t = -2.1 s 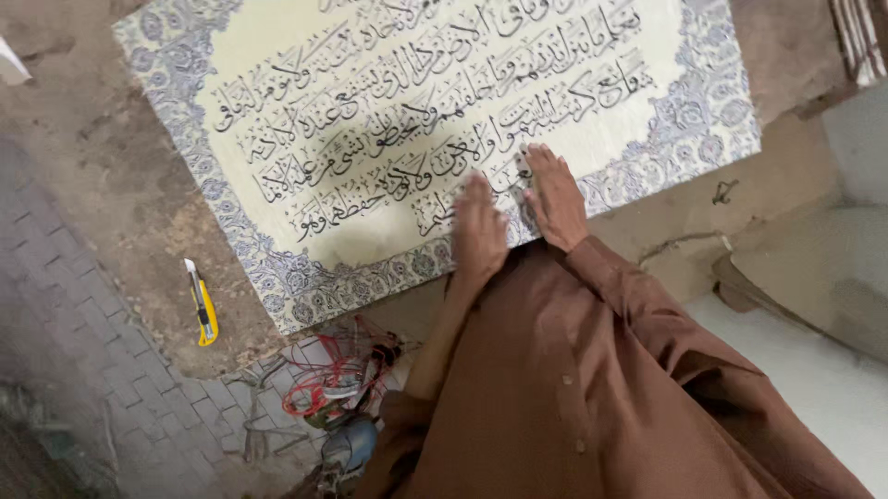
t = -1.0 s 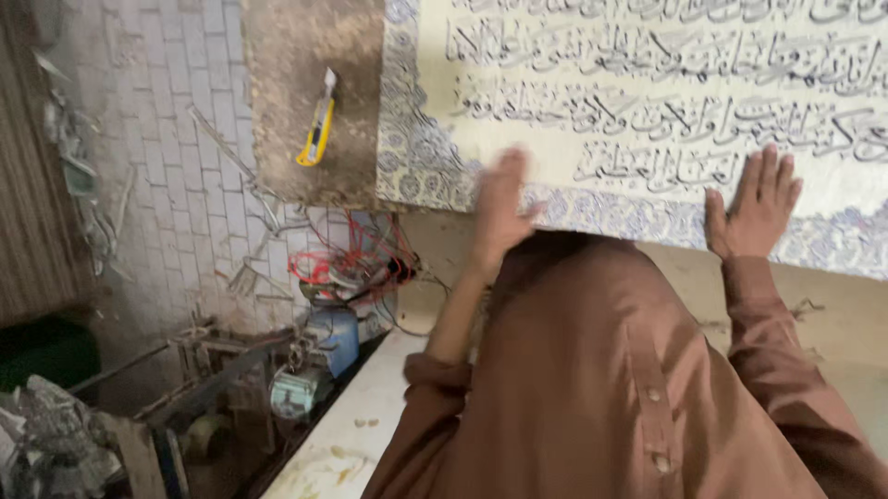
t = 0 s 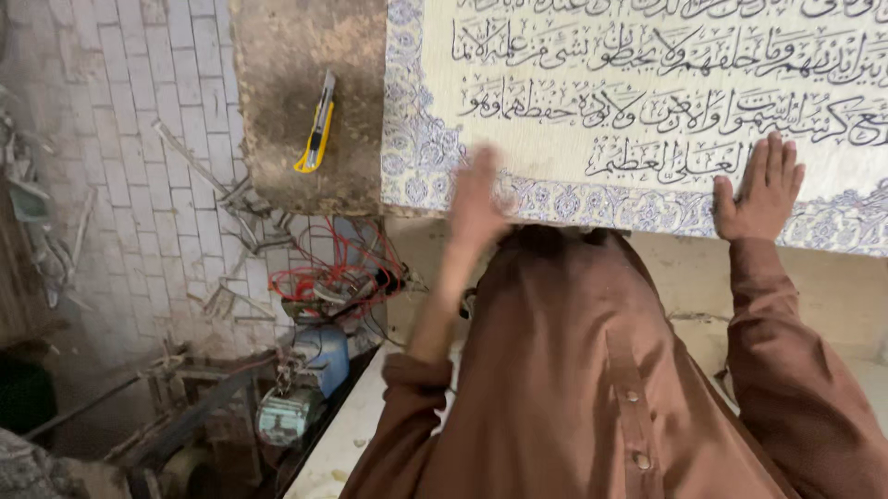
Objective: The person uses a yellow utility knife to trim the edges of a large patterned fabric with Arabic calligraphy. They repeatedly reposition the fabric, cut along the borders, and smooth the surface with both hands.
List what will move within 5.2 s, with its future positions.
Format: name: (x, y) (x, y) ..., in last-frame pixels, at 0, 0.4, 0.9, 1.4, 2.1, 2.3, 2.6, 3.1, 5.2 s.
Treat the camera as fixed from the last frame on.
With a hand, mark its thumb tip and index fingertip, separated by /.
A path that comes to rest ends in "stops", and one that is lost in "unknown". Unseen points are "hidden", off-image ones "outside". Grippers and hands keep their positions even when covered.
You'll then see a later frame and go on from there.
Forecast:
left hand: (516, 200)/(487, 152) (579, 198)/(569, 152) (552, 193)/(526, 147) (604, 137)/(587, 80) (676, 116)/(681, 69) (633, 87)/(614, 31) (460, 49)/(404, 19) (627, 36)/outside outside
right hand: (724, 182)/(767, 145) (588, 199)/(609, 153) (884, 228)/outside (725, 162)/(763, 118) (664, 111)/(693, 59) (725, 90)/(774, 46) (863, 62)/outside (645, 43)/(678, 0) unknown

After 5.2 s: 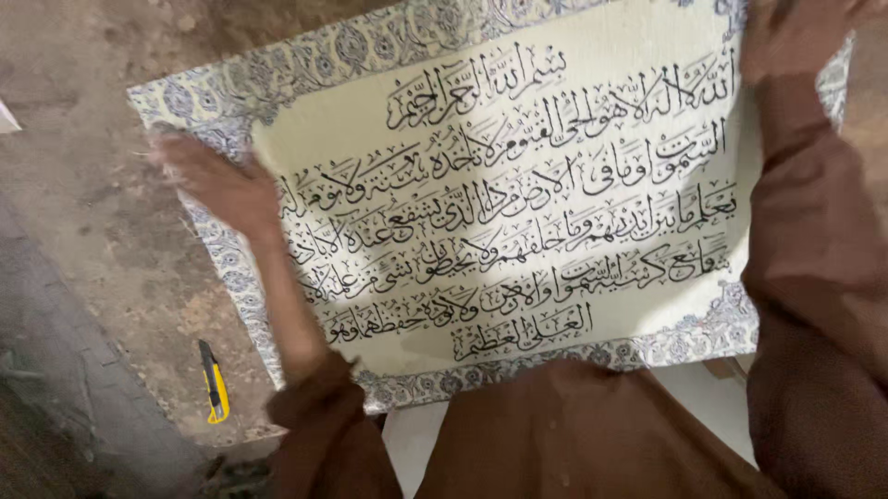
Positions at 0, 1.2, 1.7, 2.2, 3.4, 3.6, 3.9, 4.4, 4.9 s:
left hand: (264, 142)/(187, 132) (401, 290)/(349, 265) (445, 266)/(395, 233) (368, 328)/(307, 323) (334, 350)/(284, 322) (360, 343)/(304, 324) (424, 351)/(381, 320) (364, 351)/(310, 329) (356, 354)/(305, 329)

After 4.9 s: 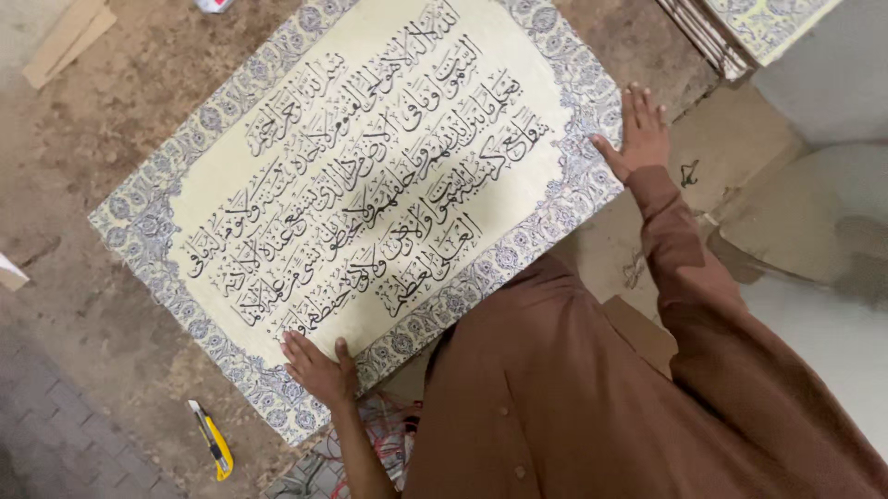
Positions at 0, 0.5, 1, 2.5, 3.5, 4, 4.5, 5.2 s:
left hand: (341, 337)/(294, 333) (356, 331)/(310, 326) (417, 292)/(371, 272) (394, 285)/(351, 269) (329, 284)/(309, 310) (355, 282)/(339, 313) (342, 269)/(322, 299) (282, 306)/(242, 299)
right hand: (588, 140)/(622, 92) (550, 194)/(576, 141) (458, 247)/(452, 194) (490, 211)/(493, 161) (406, 107)/(384, 54) (388, 85)/(360, 32) (395, 70)/(359, 15) (390, 194)/(397, 141)

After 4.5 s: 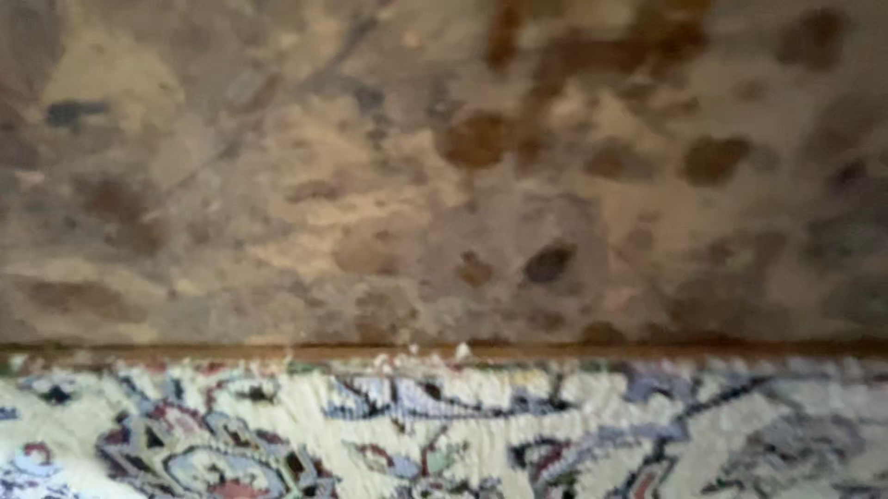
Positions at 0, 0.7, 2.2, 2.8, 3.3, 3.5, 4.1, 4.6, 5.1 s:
cream Arabic calligraphy fabric panel with blue patterned border: (444, 441) (444, 441) (440, 486) (412, 462) outside outside outside outside outside
left hand: (357, 412)/(291, 371) (240, 355)/(208, 275) (173, 427)/(154, 386) (281, 459)/(307, 409) (337, 485)/(331, 438) outside (791, 302)/(808, 248) (817, 348)/(849, 303) (873, 380)/outside
right hand: (710, 454)/(828, 426) (505, 481)/(591, 462) outside outside outside outside outside outside outside

